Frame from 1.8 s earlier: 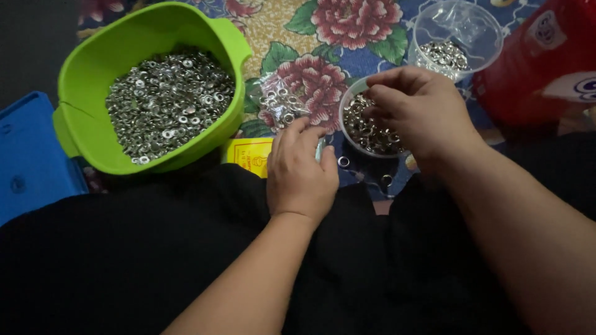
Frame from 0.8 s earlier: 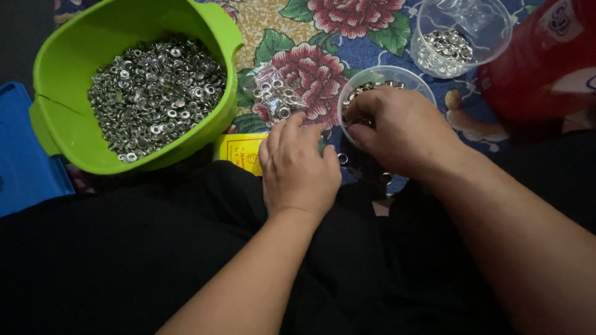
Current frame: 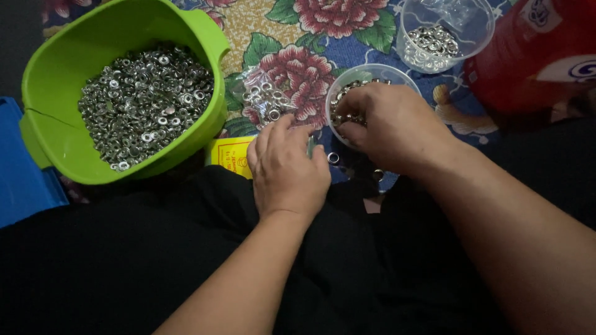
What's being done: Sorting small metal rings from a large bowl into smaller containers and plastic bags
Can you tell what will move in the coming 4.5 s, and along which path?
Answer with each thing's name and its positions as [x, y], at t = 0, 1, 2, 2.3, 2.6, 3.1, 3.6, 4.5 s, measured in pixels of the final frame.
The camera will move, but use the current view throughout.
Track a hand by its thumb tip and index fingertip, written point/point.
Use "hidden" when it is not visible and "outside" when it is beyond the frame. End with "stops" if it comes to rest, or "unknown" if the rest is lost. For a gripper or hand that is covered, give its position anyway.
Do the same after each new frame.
left hand: [318, 152]/[310, 132] [319, 149]/[309, 130] [316, 149]/[308, 134] [314, 151]/[307, 136] [312, 158]/[301, 139] [299, 136]/[305, 139] [289, 135]/[291, 144] [270, 140]/[268, 144]
right hand: [346, 131]/[343, 118] [350, 132]/[343, 121] [350, 132]/[345, 121] [346, 130]/[343, 117] [348, 131]/[345, 118] [358, 128]/[357, 121] [358, 126]/[358, 118] [352, 126]/[355, 118]

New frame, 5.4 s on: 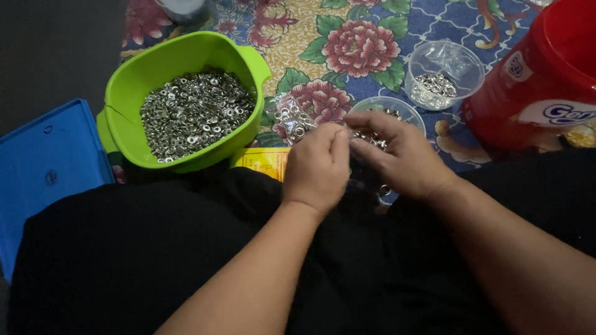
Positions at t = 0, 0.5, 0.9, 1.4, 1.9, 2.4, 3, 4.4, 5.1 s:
small clear plastic zip bag: [346, 133] [358, 142] [355, 130] [358, 124] [347, 110] [326, 112] [333, 127] [343, 142] [338, 139]
left hand: [344, 137]/[344, 146] [351, 121]/[351, 120] [347, 123]/[343, 124] [367, 138]/[359, 118] [313, 108]/[312, 108] [338, 123]/[319, 132] [342, 134]/[343, 142] [331, 151]/[336, 120] [346, 147]/[334, 126]
right hand: [351, 146]/[343, 125] [370, 118]/[368, 126] [359, 120]/[361, 120] [377, 106]/[372, 113] [378, 110]/[375, 112] [362, 127]/[371, 130] [343, 149]/[350, 139] [347, 162]/[346, 153] [377, 156]/[378, 148]

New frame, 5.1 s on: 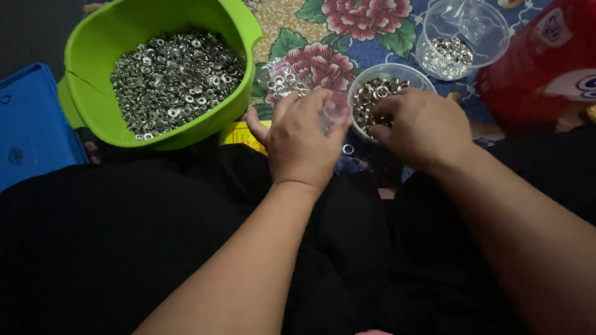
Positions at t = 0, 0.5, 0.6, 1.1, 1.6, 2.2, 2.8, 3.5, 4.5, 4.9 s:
small clear plastic zip bag: [334, 112] [339, 115] [339, 113] [332, 118] [329, 125] [348, 122] [329, 116] [335, 122] [326, 130] [328, 139]
left hand: [343, 121]/[329, 97] [353, 118]/[339, 107] [346, 128]/[337, 99] [344, 131]/[329, 107] [338, 142]/[322, 113] [356, 133]/[350, 95] [346, 128]/[323, 100] [338, 133]/[330, 106] [341, 143]/[324, 105] [336, 142]/[334, 110]
right hand: [377, 131]/[378, 121] [363, 84]/[364, 80] [349, 98]/[352, 95] [368, 132]/[369, 124] [369, 124]/[371, 123] [352, 111]/[350, 108] [381, 121]/[382, 111] [344, 118]/[353, 107] [362, 121]/[370, 109] [335, 138]/[334, 133]

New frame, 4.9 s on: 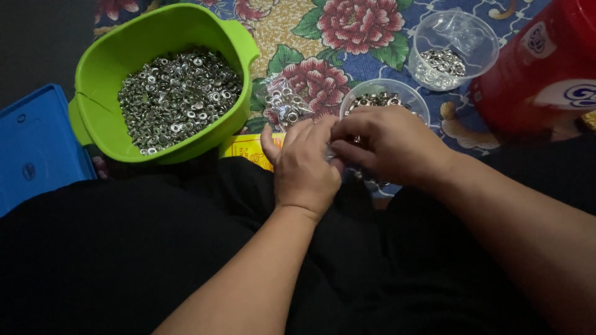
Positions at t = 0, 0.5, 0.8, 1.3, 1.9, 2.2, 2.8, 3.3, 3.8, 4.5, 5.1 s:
small clear plastic zip bag: [331, 149] [330, 146] [330, 138] [329, 138] [328, 137] [328, 138] [329, 138] [328, 138] [337, 147] [334, 140] [317, 102]
left hand: [339, 152]/[337, 121] [335, 157]/[331, 119] [348, 146]/[330, 118] [348, 145]/[329, 117] [348, 145]/[330, 118] [348, 144]/[330, 117] [348, 146]/[329, 116] [347, 145]/[330, 115] [349, 151]/[337, 119] [351, 149]/[334, 105] [329, 114]/[327, 107]
right hand: [337, 149]/[337, 143] [338, 144]/[331, 133] [365, 106]/[357, 100] [398, 70]/[385, 82] [403, 84]/[399, 67] [408, 84]/[400, 62] [373, 102]/[373, 106] [390, 119]/[377, 108] [355, 144]/[343, 138] [361, 147]/[337, 125] [353, 107]/[350, 67]

